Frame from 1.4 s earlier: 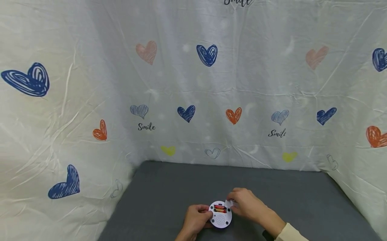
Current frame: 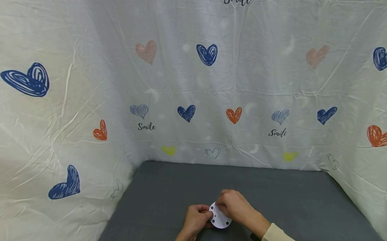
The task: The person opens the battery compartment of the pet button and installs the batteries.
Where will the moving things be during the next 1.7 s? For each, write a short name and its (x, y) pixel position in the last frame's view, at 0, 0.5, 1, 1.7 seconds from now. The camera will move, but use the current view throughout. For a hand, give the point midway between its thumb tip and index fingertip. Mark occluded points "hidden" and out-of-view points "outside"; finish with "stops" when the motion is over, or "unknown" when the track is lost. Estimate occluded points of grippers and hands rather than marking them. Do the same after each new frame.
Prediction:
right hand: (206, 203) (207, 202) (214, 198) (216, 211)

